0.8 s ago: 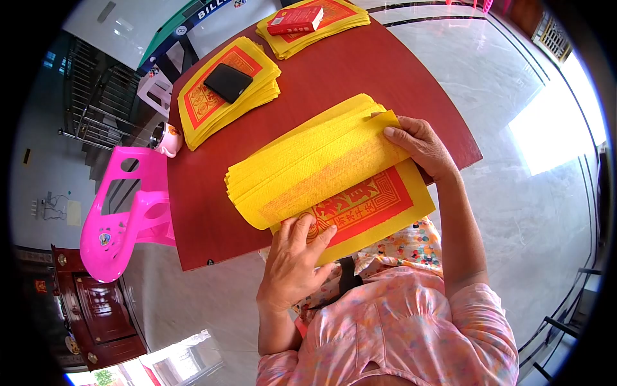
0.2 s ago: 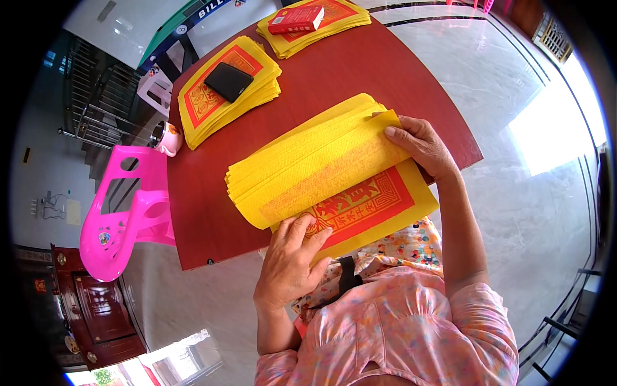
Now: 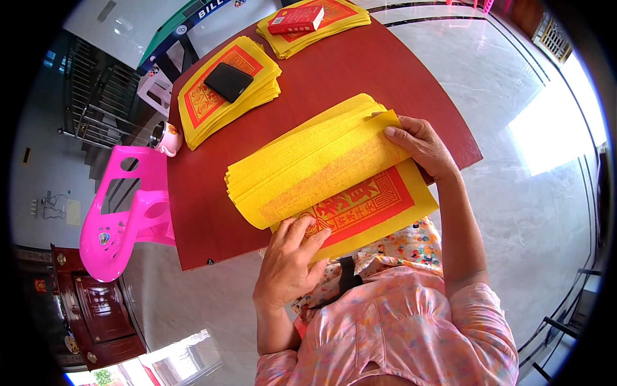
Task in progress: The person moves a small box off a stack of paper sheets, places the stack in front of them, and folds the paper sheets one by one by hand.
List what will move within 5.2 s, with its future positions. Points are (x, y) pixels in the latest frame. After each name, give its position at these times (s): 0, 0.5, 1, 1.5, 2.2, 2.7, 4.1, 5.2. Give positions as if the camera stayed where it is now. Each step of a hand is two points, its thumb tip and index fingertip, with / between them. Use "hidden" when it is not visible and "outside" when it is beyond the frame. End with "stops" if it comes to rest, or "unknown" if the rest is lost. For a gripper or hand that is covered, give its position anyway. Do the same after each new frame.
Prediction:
stack of yellow paper sheets with red print: (313, 159) (314, 159) (312, 158) (302, 152) (310, 161) stops
yellow paper sheet with red print: (355, 207) (356, 206) (348, 197) (338, 172) (325, 179) stops
yellow paper sheet with red print: hidden hidden (350, 216) (350, 216) (350, 216) (351, 211) (351, 210) (347, 204)
left hand: (324, 260)/(325, 231) (310, 251)/(310, 228) (277, 232)/(271, 230) (271, 222)/(267, 221) (312, 253)/(307, 235) (329, 264)/(334, 226) (327, 263)/(333, 226) (277, 239)/(273, 232)
right hand: (386, 128)/(378, 130) (387, 129)/(377, 128) (393, 122)/(380, 126) (405, 117)/(377, 121) (384, 131)/(377, 131) stops

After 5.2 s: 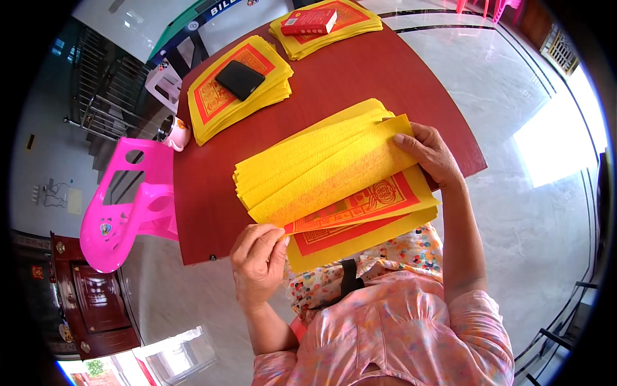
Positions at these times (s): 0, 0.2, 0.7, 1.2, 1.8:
stack of yellow paper sheets with red print: (320, 162) (320, 162) (327, 147) (323, 147) (321, 157)
yellow paper sheet with red print: (355, 206) (357, 199) (365, 174) (355, 174) (330, 180)
left hand: (283, 238)/(279, 230) (275, 232)/(273, 226) (267, 223)/(265, 224) (263, 223)/(256, 220) (325, 251)/(320, 229)
right hand: (396, 134)/(388, 136) (400, 132)/(390, 135) (430, 117)/(384, 127) (391, 157)/(379, 141) (391, 140)/(394, 99)

